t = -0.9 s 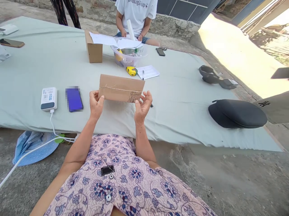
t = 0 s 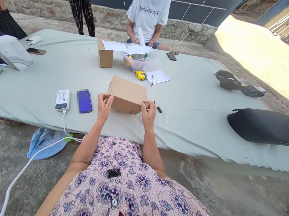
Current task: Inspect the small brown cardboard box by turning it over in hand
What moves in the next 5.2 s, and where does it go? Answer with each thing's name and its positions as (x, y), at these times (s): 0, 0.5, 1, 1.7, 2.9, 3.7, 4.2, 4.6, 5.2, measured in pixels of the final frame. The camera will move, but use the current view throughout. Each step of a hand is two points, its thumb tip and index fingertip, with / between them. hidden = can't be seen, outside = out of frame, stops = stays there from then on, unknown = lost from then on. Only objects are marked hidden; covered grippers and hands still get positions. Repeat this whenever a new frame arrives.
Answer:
small brown cardboard box with black scribbles: (127, 95) (130, 95) (134, 90) (132, 93) (126, 99) stops
left hand: (112, 97)/(108, 97) (115, 103)/(110, 94) (114, 105)/(110, 98) (116, 102)/(111, 90) (116, 102)/(108, 98) (123, 103)/(110, 90) (126, 105)/(116, 94) (124, 104)/(116, 94) (122, 101)/(112, 89)
right hand: (142, 103)/(143, 103) (133, 106)/(149, 98) (141, 104)/(145, 102) (148, 104)/(143, 102) (141, 104)/(141, 108) (136, 103)/(146, 96) (130, 104)/(142, 97) (142, 105)/(147, 98) (144, 105)/(145, 99)

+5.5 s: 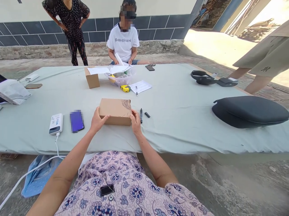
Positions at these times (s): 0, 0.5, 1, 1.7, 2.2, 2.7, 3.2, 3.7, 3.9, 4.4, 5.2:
small brown cardboard box with black scribbles: (115, 112) (114, 113) (115, 112) (117, 115) (116, 119) (116, 120) (118, 119) (117, 119) (117, 119) (117, 119) (123, 113)
left hand: (109, 115)/(99, 107) (107, 124)/(96, 112) (108, 120)/(97, 111) (107, 125)/(97, 116) (108, 130)/(100, 121) (108, 131)/(101, 122) (108, 130)/(100, 121) (107, 130)/(99, 122) (107, 130)/(98, 122) (107, 130)/(99, 122) (116, 132)/(114, 134)
right hand: (131, 114)/(131, 110) (131, 123)/(132, 114) (132, 120)/(131, 112) (95, 117)/(98, 102) (98, 110)/(101, 107) (102, 106)/(104, 108) (129, 106)/(129, 103) (134, 124)/(133, 117) (134, 127)/(132, 119) (134, 127)/(132, 120) (142, 114)/(139, 106)

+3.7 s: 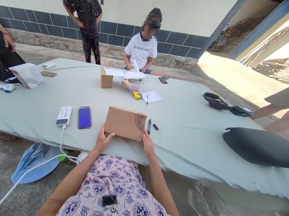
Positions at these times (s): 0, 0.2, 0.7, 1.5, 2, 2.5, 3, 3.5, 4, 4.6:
small brown cardboard box with black scribbles: (126, 124) (126, 124) (126, 124) (130, 119) (127, 116) (134, 115) (140, 119) (127, 114) (125, 115) (129, 114)
left hand: (114, 133)/(106, 122) (113, 133)/(105, 122) (114, 133)/(106, 123) (121, 137)/(119, 138) (121, 146)/(121, 148) (114, 111)/(113, 106) (124, 108)/(127, 106) (111, 107)/(115, 106) (121, 109)/(116, 105) (122, 108)/(120, 102)
right hand: (143, 133)/(141, 125) (142, 136)/(140, 127) (142, 136)/(140, 128) (157, 126)/(152, 116) (155, 118)/(147, 111) (156, 116)/(146, 109) (148, 122)/(139, 114) (138, 113)/(130, 109) (127, 110)/(132, 108) (139, 110)/(139, 102)

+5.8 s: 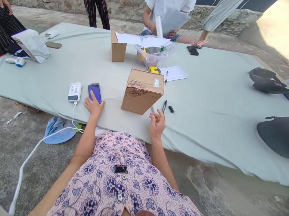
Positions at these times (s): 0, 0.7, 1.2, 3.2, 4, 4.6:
small brown cardboard box with black scribbles: (142, 91) (142, 91) (142, 91) (145, 83) (137, 90) (136, 90)
smartphone with purple screen: (94, 94) (110, 91) (124, 99) (99, 88) stops
left hand: (103, 102)/(89, 91) (115, 106)/(101, 93) (126, 114)/(116, 102) (133, 98)/(129, 87) (133, 99)/(132, 94) (140, 94)/(131, 84)
right hand: (153, 116)/(155, 110) (130, 105)/(129, 100) (133, 97)/(120, 97) (143, 105)/(148, 98) (147, 101)/(147, 94) (150, 100)/(152, 99)

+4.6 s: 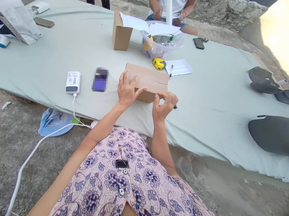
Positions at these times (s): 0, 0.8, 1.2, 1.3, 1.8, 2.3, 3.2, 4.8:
small brown cardboard box with black scribbles: (146, 83) (144, 87) (149, 86) (147, 85) (141, 91) (140, 100) (144, 92) (151, 95)
left hand: (146, 88)/(137, 76) (135, 95)/(121, 77) (129, 92)/(120, 82) (124, 88)/(119, 80) (123, 93)/(119, 86) (119, 110)/(114, 99) (122, 98)/(120, 89) (120, 73)/(128, 75)
right hand: (157, 95)/(159, 93) (155, 102)/(161, 95) (159, 104)/(165, 98) (168, 105)/(162, 102) (157, 105)/(154, 104) (144, 119)/(148, 115) (157, 106)/(154, 104) unknown

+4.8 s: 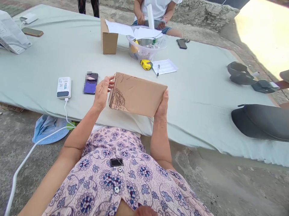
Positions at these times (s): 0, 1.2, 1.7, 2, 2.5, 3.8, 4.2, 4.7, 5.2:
small brown cardboard box with black scribbles: (137, 95) (129, 89) (133, 87) (129, 83) (126, 81) (139, 82) (128, 88) (133, 89) (138, 76)
left hand: (107, 76)/(115, 77) (110, 83)/(114, 84) (118, 83)/(116, 77) (116, 73)/(114, 75) (110, 76)/(112, 78) (112, 94)/(114, 98) (110, 92)/(112, 84) (119, 100)/(116, 91) (119, 99)/(117, 93)

